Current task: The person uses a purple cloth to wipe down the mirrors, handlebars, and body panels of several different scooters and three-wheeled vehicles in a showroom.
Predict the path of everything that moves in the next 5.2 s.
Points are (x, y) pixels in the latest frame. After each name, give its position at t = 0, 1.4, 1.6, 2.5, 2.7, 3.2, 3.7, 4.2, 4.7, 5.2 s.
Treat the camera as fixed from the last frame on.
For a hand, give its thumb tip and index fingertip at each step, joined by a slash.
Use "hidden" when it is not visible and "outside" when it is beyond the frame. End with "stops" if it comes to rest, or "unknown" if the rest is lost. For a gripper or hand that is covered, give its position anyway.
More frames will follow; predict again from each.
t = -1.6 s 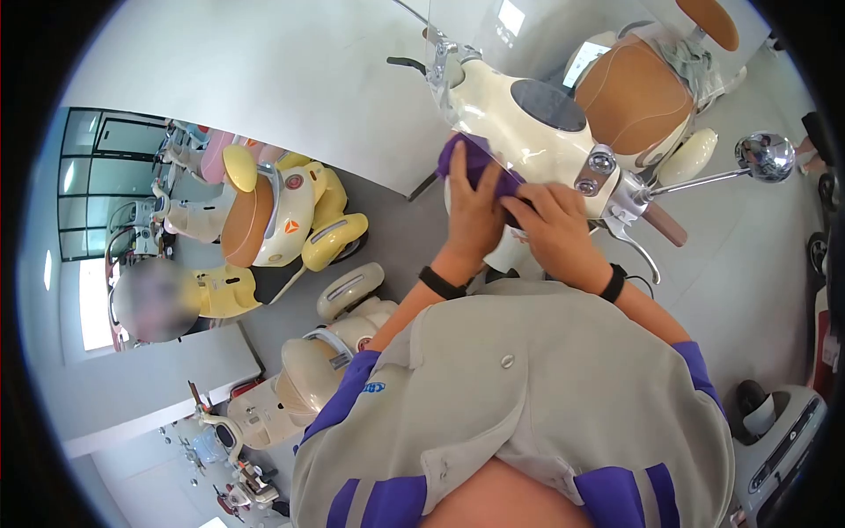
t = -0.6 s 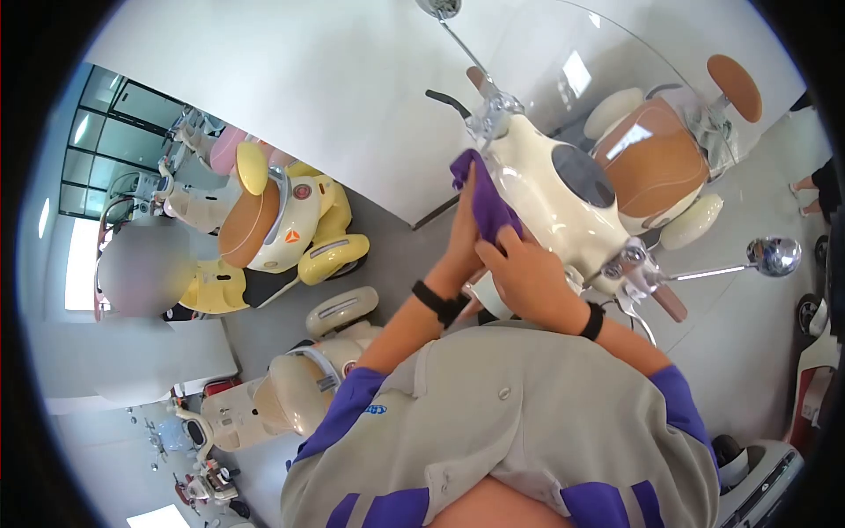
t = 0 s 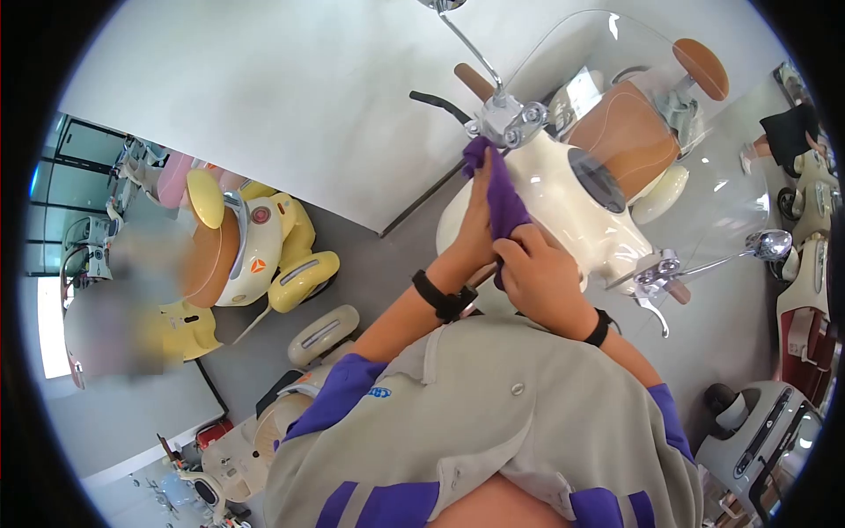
purple cloth: (502, 198) (532, 276) (500, 258) (461, 290) (472, 248) (471, 307) (512, 300) (549, 295) (520, 303) (454, 298)
left hand: (526, 210)/(491, 145) (541, 282)/(527, 257) (496, 250)/(478, 227) (456, 282)/(443, 267) (480, 237)/(474, 212) (475, 302)/(452, 292) (542, 297)/(519, 278) (576, 286)/(560, 271) (548, 288)/(526, 276) (471, 275)/(465, 260)
right hand: (511, 262)/(499, 247) (554, 315)/(545, 311) (520, 299)/(510, 295) (480, 312)/(472, 312) (478, 286)/(468, 284) (489, 328)/(486, 327) (554, 326)/(548, 326) (596, 311)/(590, 314) (569, 326)/(562, 328) (490, 336)/(486, 337)

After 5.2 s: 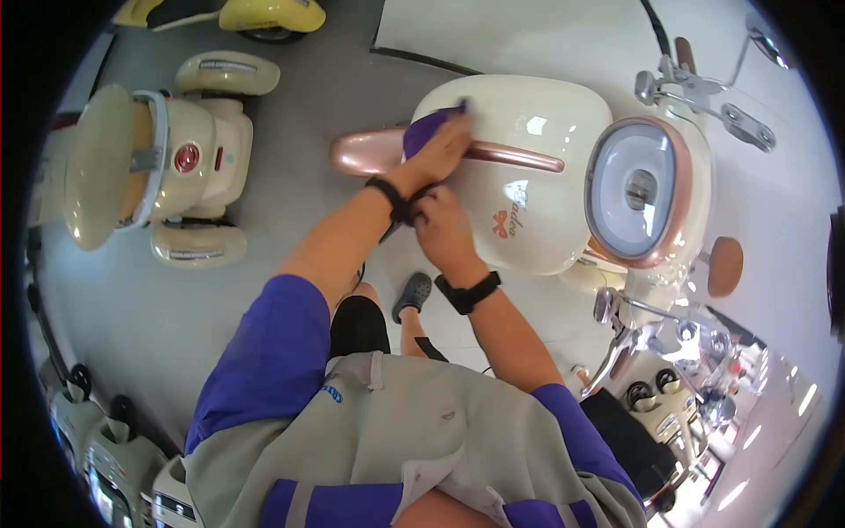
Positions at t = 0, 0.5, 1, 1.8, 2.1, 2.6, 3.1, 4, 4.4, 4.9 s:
purple cloth: (425, 139) (738, 268) (789, 274) (104, 319) (51, 275) (74, 197) (112, 103) (96, 177) (101, 217) (64, 249)
left hand: (464, 141)/(472, 124) (717, 326)/(762, 295) (779, 319)/(802, 279) (47, 307)/(46, 254) unknown
right hand: (420, 217)/(415, 214) (727, 359)/(748, 343) (758, 328)/(790, 320) (91, 216)/(63, 220) (61, 297)/(63, 238) (86, 181)/(85, 149) (140, 97)/(154, 87) (114, 150)/(118, 152) (112, 206)/(111, 209) (57, 234)/(63, 214)

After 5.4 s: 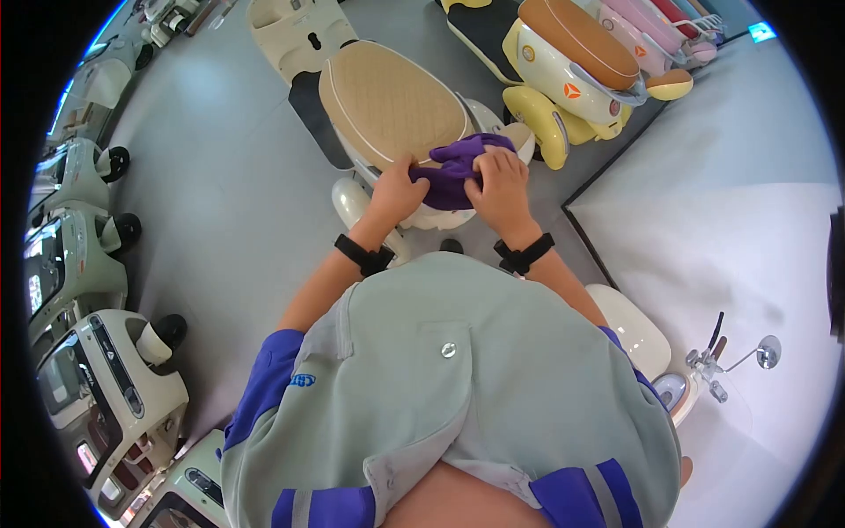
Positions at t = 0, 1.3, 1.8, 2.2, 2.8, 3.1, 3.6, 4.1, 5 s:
purple cloth: (454, 172) (455, 171) (228, 163) (177, 110) (186, 24) (185, 16) (178, 18) outside outside
left hand: (421, 181)/(419, 165) (440, 167)/(450, 158) (213, 177)/(216, 171) (161, 145)/(162, 140) (177, 41)/(179, 39) (175, 23)/(179, 21) (176, 20)/(180, 14) outside outside
right hand: (472, 180)/(478, 167) (470, 142)/(471, 131) (230, 154)/(241, 124) (184, 104)/(192, 80) (192, 17)/(192, 8) (192, 4)/outside (177, 11)/(182, 4) outside outside

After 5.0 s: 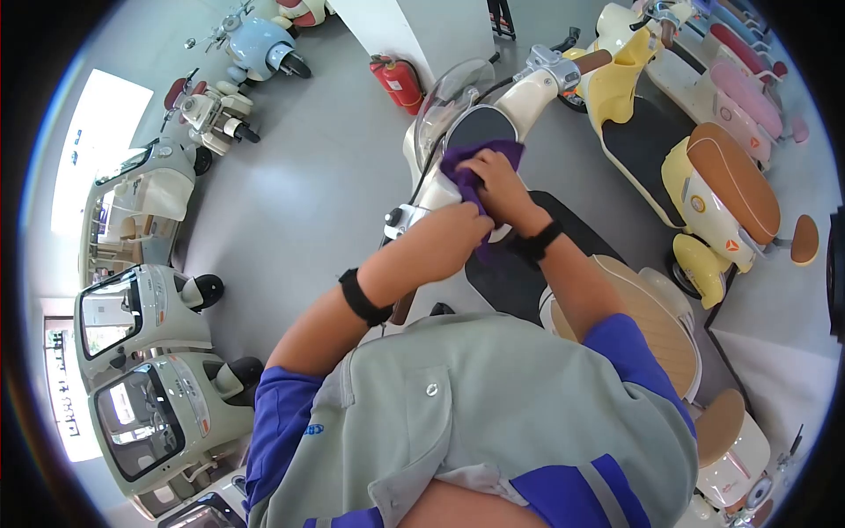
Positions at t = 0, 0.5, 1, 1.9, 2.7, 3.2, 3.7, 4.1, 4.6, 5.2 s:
purple cloth: (473, 174) (474, 169) (492, 184) (554, 95) (580, 83) (491, 156) (446, 161) (447, 143) (355, 297) (366, 244)
left hand: (474, 241)/(487, 228) (458, 248)/(475, 243) (456, 237)/(476, 227) (523, 174)/(539, 164) (553, 136)/(559, 133) (489, 222)/(503, 225) (438, 227)/(449, 218) (389, 239)/(400, 230) (311, 289)/(319, 286) (343, 245)/(352, 228)
right hand: (479, 181)/(459, 170) (474, 175)/(462, 156) (495, 181)/(483, 167) (559, 86)/(560, 67) (590, 74)/(589, 56) (492, 156)/(483, 138) (451, 139)/(448, 120) (481, 96)/(486, 74) (404, 291)/(407, 267) (379, 260)/(383, 235)

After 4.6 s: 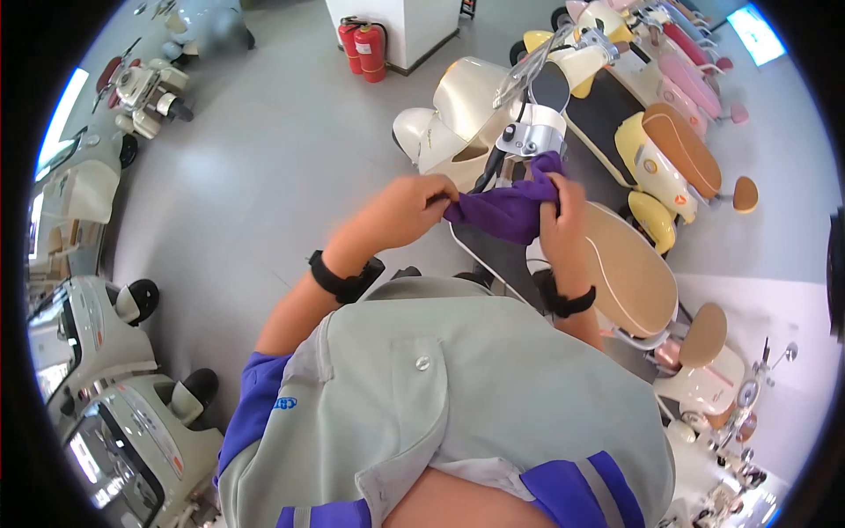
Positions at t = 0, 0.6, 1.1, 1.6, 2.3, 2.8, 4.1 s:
purple cloth: (508, 207) (510, 154) (493, 156) (457, 84) (485, 69) (496, 67) (480, 95)
left hand: (444, 202)/(452, 199) (467, 157)/(465, 142) (454, 133)/(460, 127) (465, 75)/(478, 69) (471, 79)/(496, 70) (497, 67)/(517, 66) (458, 79)/(484, 85)
right hand: (560, 198)/(564, 175) (540, 166)/(545, 143) (514, 166)/(536, 144) (450, 96)/(468, 92) (460, 86)/(477, 81) (480, 71)/(498, 72) (464, 108)/(481, 115)

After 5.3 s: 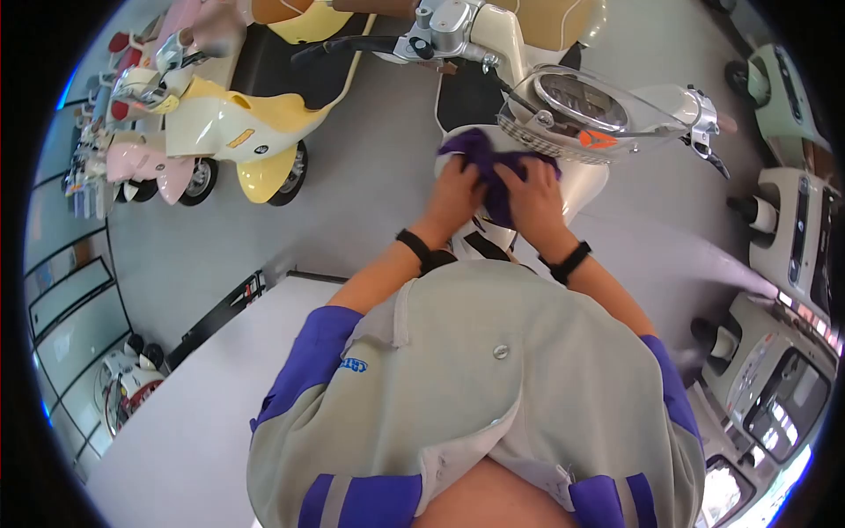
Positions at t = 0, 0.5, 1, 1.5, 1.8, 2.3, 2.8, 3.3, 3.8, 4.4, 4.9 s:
purple cloth: (491, 172) (522, 177) (550, 206) (576, 194) (590, 181) (581, 193) (549, 205) (474, 189) (469, 177) (114, 146) (144, 60)
left hand: (484, 186)/(479, 170) (517, 201)/(517, 178) (533, 227)/(544, 215) (571, 226)/(580, 218) (590, 223)/(597, 217) (556, 217)/(561, 205) (536, 226)/(533, 208) (468, 197)/(458, 184) (446, 183)/(449, 170) (126, 176)/(113, 171) (154, 69)/(151, 65)
right hand: (516, 187)/(499, 165) (552, 200)/(554, 176) (564, 226)/(572, 206) (576, 222)/(590, 211) (596, 200)/(604, 193) (588, 211)/(595, 190) (560, 227)/(562, 204) (479, 195)/(478, 186) (485, 181)/(492, 162) (130, 130)/(113, 132) (162, 37)/(151, 38)

